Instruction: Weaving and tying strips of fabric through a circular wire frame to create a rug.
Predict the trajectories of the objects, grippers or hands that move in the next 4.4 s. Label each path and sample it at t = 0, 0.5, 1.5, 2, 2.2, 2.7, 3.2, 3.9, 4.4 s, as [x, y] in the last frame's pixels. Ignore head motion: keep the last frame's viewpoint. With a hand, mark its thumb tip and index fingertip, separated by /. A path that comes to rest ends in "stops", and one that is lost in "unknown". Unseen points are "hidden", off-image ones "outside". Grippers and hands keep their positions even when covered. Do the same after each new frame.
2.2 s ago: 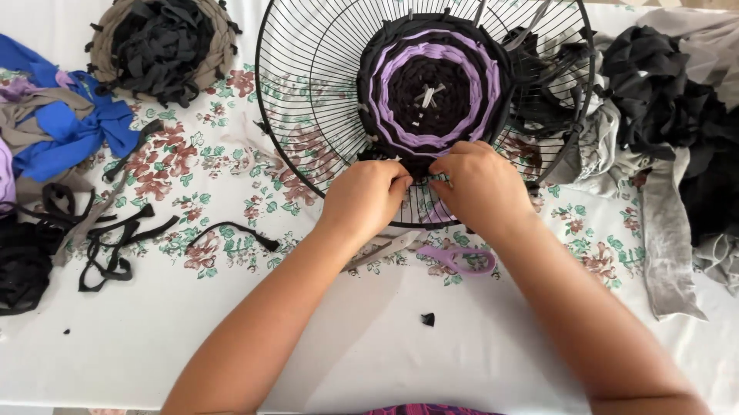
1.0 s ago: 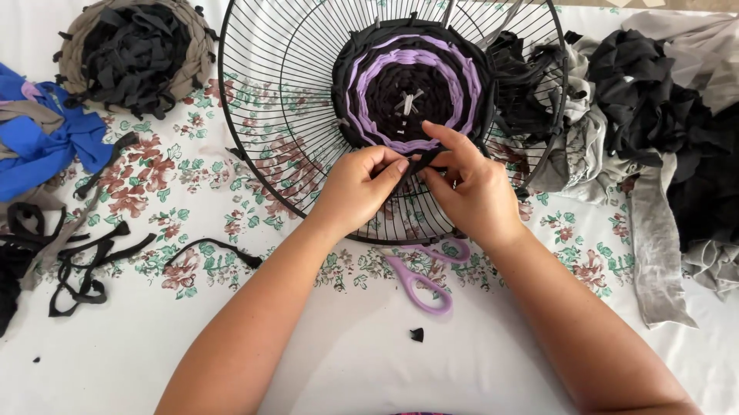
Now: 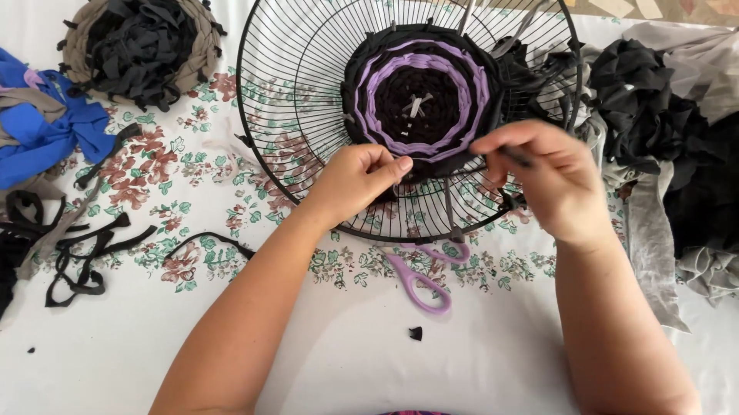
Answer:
black fabric strip: [462, 160] [434, 160] [411, 184] [409, 182] [423, 184] [423, 167] [416, 186] [423, 181] [430, 174]
left hand: [403, 162]/[391, 174] [420, 181]/[428, 187] [415, 183]/[416, 188] [423, 191]/[415, 192] [416, 183]/[415, 192] [379, 139]/[372, 157] [402, 197]/[386, 177] [408, 186]/[396, 189] [417, 184]/[419, 191]
right hand: [511, 160]/[490, 153] [441, 157]/[457, 128] [422, 196]/[410, 168] [419, 199]/[417, 185] [436, 187]/[438, 192] [495, 127]/[499, 148] [433, 187]/[440, 176] [442, 188]/[452, 184] [449, 161]/[442, 134]

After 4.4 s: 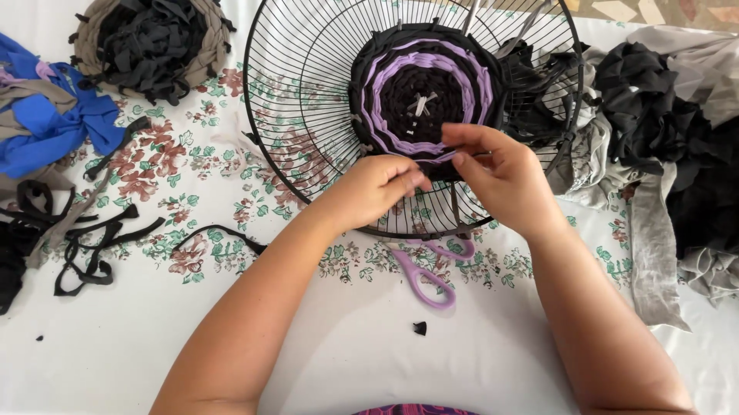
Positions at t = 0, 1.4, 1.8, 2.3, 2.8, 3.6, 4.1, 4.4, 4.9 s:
black fabric strip: [436, 172] [424, 166] [444, 158] [416, 151] [407, 167] [431, 168] [426, 169] [427, 168] [377, 229]
left hand: [422, 181]/[425, 188] [424, 171]/[420, 169] [420, 163]/[415, 164] [384, 114]/[394, 135] [354, 109]/[353, 140] [411, 174]/[400, 167] [404, 175]/[411, 179] [406, 173]/[410, 177] [406, 171]/[402, 186]
right hand: [455, 158]/[449, 132] [434, 180]/[437, 169] [494, 150]/[504, 184] [450, 156]/[461, 162] [433, 175]/[452, 187] [464, 164]/[453, 182] [445, 164]/[452, 176] [448, 163]/[456, 174] [406, 284]/[410, 273]

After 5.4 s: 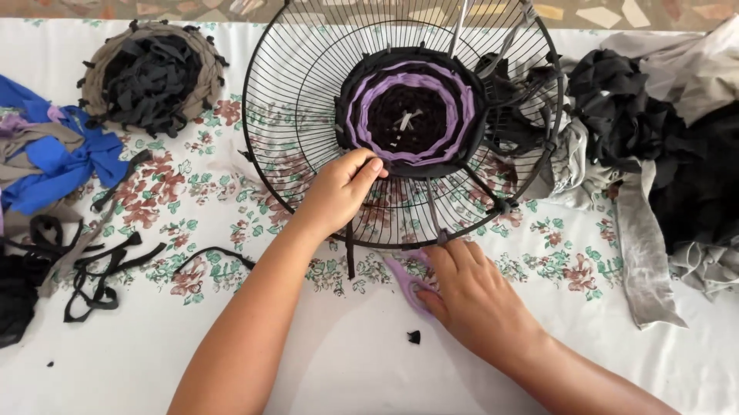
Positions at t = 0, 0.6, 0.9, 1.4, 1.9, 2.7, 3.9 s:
lilac-handled scissors: [402, 267] [427, 283] [431, 222] [431, 220] [434, 208] [427, 223] [408, 251]
black fabric strip: [350, 236] [341, 205] [347, 217] [348, 217] [355, 227] [363, 146] [273, 130]
left hand: [380, 161]/[380, 163] [359, 144]/[368, 158] [364, 140]/[367, 147] [363, 139]/[363, 138] [390, 165]/[390, 161] [368, 146]/[371, 148] [248, 112]/[241, 106]
right hand: [424, 290]/[427, 251] [466, 321]/[462, 305] [494, 253]/[440, 262] [507, 222]/[436, 272] [499, 217]/[446, 257] [471, 239]/[432, 265] [435, 278]/[431, 248]

